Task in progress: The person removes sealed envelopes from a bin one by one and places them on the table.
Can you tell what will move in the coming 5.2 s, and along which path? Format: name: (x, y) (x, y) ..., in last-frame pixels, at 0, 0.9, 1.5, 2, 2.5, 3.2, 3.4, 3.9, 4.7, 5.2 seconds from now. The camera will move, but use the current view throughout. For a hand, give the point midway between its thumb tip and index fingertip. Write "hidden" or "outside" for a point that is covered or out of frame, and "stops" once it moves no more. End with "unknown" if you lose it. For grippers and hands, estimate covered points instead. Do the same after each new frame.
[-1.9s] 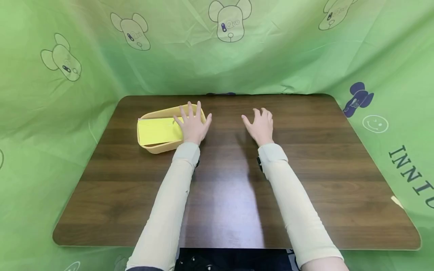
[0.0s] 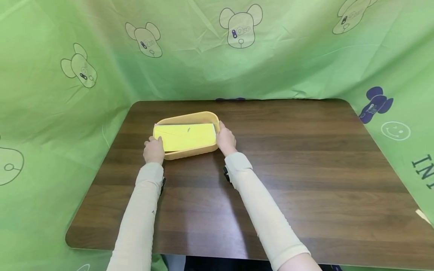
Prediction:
yellow plastic basket: (187, 135) (200, 138) (220, 138) (237, 141) (246, 143) stops
yellow envelope: (185, 137) (185, 137) (185, 137) (185, 137) (185, 137) (185, 137) (185, 137) (185, 137) (243, 145) (242, 146)
left hand: (158, 140) (172, 139) (191, 132) (208, 133) (215, 135) (215, 136) (216, 136) (214, 136) stops
right hand: (223, 126) (238, 131) (258, 134) (277, 136) (287, 139) (287, 138) (286, 137) (263, 143) (260, 143) (260, 147)

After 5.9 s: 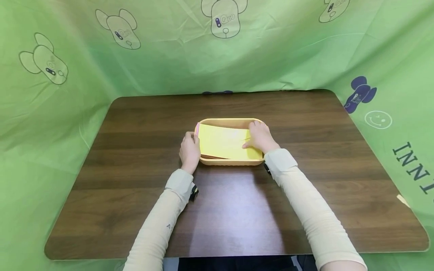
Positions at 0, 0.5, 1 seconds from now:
right hand: (251, 138) (254, 131) (260, 130)

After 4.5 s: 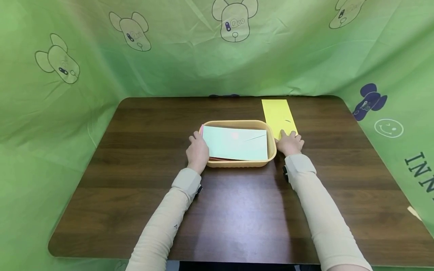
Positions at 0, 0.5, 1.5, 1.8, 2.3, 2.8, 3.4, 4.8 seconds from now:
mint green envelope: (235, 144) (235, 144) (235, 144) (235, 144) (235, 143) (235, 143) (235, 142) (282, 103)
right hand: (284, 134) (284, 134) (264, 129) (261, 132) (260, 132) (261, 130) (264, 129) (315, 113)

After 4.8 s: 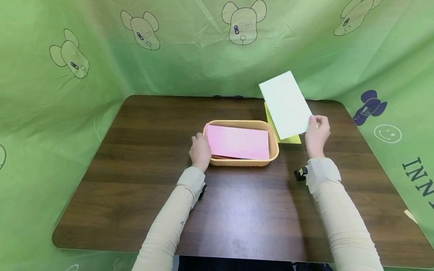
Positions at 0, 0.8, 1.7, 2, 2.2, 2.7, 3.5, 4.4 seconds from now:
mint green envelope: (287, 105) (315, 123) (315, 126) (315, 126) (313, 126) (312, 124) stops
right hand: (318, 116) (342, 135) (329, 139) (325, 144) (323, 146) (322, 143) (321, 140) (324, 136)

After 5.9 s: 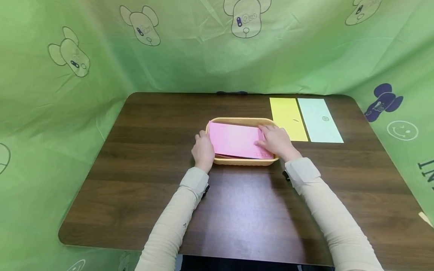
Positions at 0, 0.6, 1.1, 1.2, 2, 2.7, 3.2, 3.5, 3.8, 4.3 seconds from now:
right hand: (262, 133) (265, 129) (266, 130) (267, 131) (268, 128) (269, 127) (270, 124) (269, 120) stops

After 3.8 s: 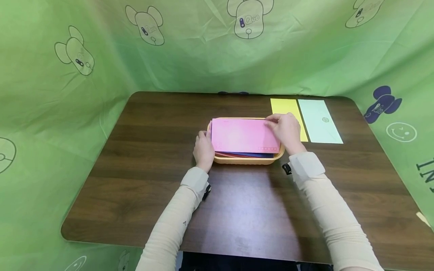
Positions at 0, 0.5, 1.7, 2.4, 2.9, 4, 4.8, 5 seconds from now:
pink envelope: (245, 135) (245, 136) (249, 134) (251, 134) (251, 137) (295, 123) (309, 149) (313, 156)
right hand: (271, 120) (273, 118) (283, 121) (283, 123) (282, 124) (327, 137) unknown

